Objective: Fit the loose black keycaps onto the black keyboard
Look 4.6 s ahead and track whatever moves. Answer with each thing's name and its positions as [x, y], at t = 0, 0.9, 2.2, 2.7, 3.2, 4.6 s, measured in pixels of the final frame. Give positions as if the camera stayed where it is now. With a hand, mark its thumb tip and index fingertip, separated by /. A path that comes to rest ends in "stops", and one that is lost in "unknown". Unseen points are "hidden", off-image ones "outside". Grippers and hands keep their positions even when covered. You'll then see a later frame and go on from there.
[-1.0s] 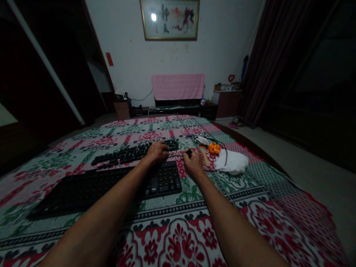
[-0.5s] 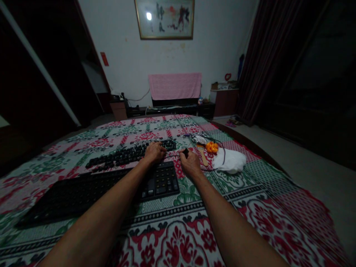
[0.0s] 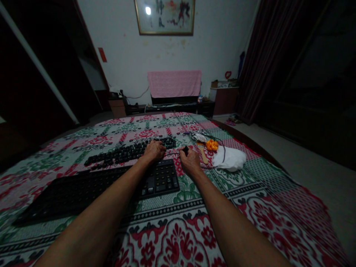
black-handled wire keycap puller: [186, 150] [176, 159] [169, 167] [166, 167] [165, 144] [164, 160]
black keycap: hidden hidden hidden hidden [161, 162] [156, 167]
left hand: [165, 151]/[165, 153] [153, 170]/[156, 167] [154, 172]/[157, 168] [163, 197]/[162, 169] [163, 198]/[162, 170] [154, 170]/[156, 174]
right hand: [181, 150]/[179, 152] [169, 168]/[169, 164] [165, 176]/[163, 177] [164, 176]/[161, 177] [160, 158]/[160, 155] [157, 167]/[157, 165]

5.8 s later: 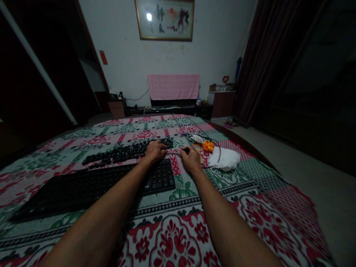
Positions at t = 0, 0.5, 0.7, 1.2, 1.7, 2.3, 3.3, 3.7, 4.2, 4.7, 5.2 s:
black-handled wire keycap puller: [187, 151] [186, 151] [186, 151] [186, 151] [184, 151] [173, 162] [167, 167] [173, 165] [172, 165] [174, 163] [177, 162]
left hand: [165, 151]/[166, 148] [165, 151]/[166, 148] [165, 151]/[166, 148] [163, 155]/[165, 154] [159, 180]/[154, 166] [159, 182]/[153, 165] [158, 183]/[154, 166] [159, 183]/[154, 166] [164, 189]/[158, 165] stops
right hand: [182, 150]/[181, 150] [182, 151]/[180, 151] [181, 151]/[180, 150] [181, 151]/[180, 150] [178, 151]/[178, 151] [169, 174]/[169, 171] [170, 176]/[165, 178] [170, 176]/[168, 175] [171, 177]/[168, 176] [170, 176]/[169, 173] [171, 174]/[171, 172]

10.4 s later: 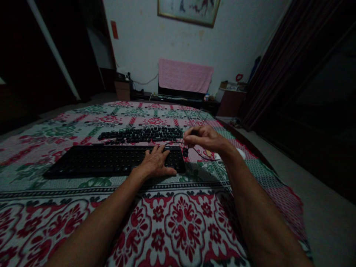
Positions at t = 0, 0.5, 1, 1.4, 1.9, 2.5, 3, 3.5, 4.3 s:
black-handled wire keycap puller: [192, 133] [186, 140] [202, 133] [199, 138] [195, 141] stops
black keycap: [185, 152] [177, 152] [167, 152] [162, 150] [163, 153] hidden hidden hidden hidden
left hand: [176, 172]/[170, 152] [177, 160]/[182, 150] [169, 155]/[169, 152] [165, 153]/[165, 147] [166, 157]/[168, 152] [181, 140]/[181, 138] [182, 142]/[179, 141] stops
right hand: [183, 141]/[181, 143] [179, 145]/[177, 146] [194, 133]/[193, 133] [193, 136]/[192, 138] [191, 139]/[188, 143] stops

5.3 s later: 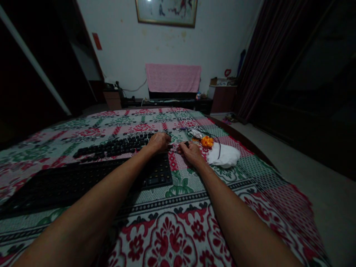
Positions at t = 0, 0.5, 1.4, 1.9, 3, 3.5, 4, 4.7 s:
right hand: [180, 143]/[178, 149] [180, 143]/[178, 149] [178, 146]/[176, 149] [177, 147]/[175, 149] [180, 142]/[178, 147] [178, 144]/[178, 148] [178, 145]/[178, 149] [179, 150]/[179, 152]

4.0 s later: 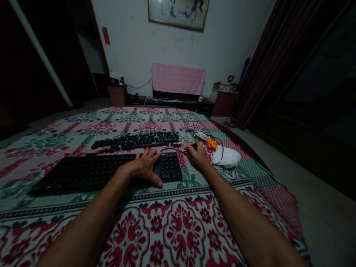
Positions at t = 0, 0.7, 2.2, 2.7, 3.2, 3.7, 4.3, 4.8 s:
black-handled wire keycap puller: [194, 146] [195, 149] [191, 147] [195, 150] [183, 165] [181, 167] [173, 164] [174, 162]
left hand: [160, 186]/[160, 153] [161, 183]/[160, 154] [158, 188]/[160, 156] [159, 189]/[159, 157] [159, 188]/[160, 157] [159, 188]/[160, 157] [159, 188]/[159, 157] [169, 189]/[165, 157]
right hand: [187, 145]/[187, 148] [189, 149]/[188, 151] [184, 149]/[183, 152] [186, 154]/[186, 154] [177, 175]/[174, 172] [176, 175]/[173, 173] [171, 174]/[168, 176] [172, 172]/[169, 173]

